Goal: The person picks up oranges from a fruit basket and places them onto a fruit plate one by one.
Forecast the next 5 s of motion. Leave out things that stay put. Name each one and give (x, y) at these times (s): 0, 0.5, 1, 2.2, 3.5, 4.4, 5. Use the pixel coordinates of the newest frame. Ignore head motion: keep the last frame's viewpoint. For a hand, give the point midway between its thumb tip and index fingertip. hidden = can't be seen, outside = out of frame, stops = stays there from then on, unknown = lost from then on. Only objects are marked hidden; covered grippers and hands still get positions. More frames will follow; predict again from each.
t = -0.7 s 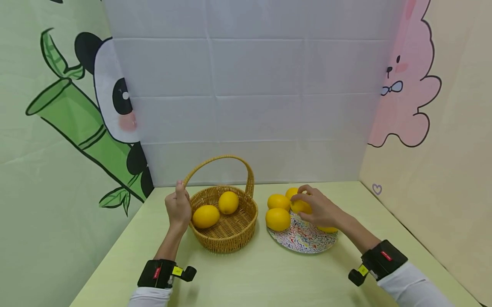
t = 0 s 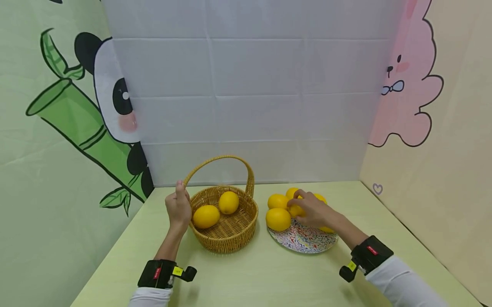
right hand: (285, 212) (285, 215) (285, 216) (285, 202) (261, 206) (229, 211) (213, 216)

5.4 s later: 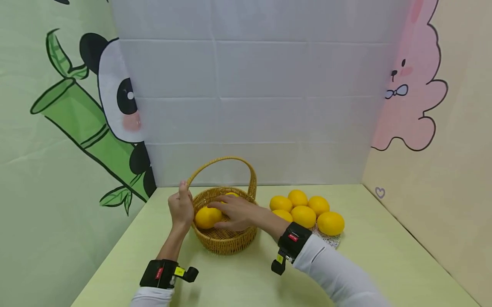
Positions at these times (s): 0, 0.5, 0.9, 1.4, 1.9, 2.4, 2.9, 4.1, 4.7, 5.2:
yellow orange: (208, 217) (208, 218) (207, 218) (206, 218) (207, 218) (217, 213) (231, 208) (285, 213) (299, 226) (300, 233)
right hand: (205, 215) (198, 217) (195, 220) (196, 220) (198, 220) (207, 213) (221, 207) (274, 214) (287, 226) (288, 235)

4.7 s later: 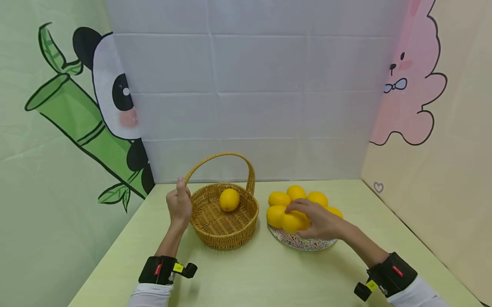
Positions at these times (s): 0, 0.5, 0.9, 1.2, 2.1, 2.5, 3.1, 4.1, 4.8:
yellow orange: (295, 222) (296, 229) stops
right hand: (284, 222) (285, 231) (286, 234) (285, 235) (285, 233) (281, 222) (272, 218) (237, 210) (220, 205)

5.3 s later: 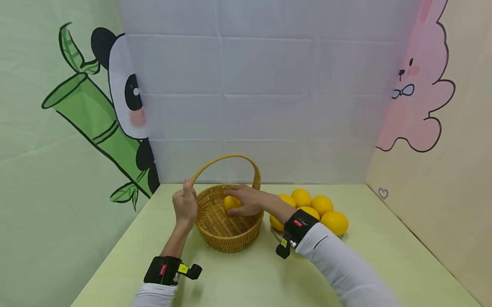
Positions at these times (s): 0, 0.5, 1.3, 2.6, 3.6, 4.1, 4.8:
yellow orange: (233, 202) (234, 201) (239, 201) (248, 202) (286, 213) (313, 220) (330, 229)
wicker basket with handle: (229, 218) (233, 216) (241, 215) (240, 215) (235, 219) stops
left hand: (184, 190) (189, 189) (198, 189) (196, 188) (190, 191) stops
right hand: (219, 203) (221, 204) (226, 205) (237, 205) (274, 215) (302, 223) (320, 236)

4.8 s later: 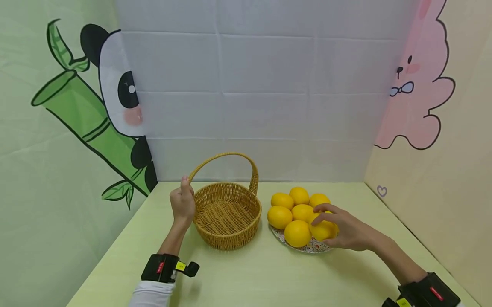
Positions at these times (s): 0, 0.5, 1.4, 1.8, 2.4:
right hand: (312, 234) (311, 240) (310, 242) (305, 231) (287, 223)

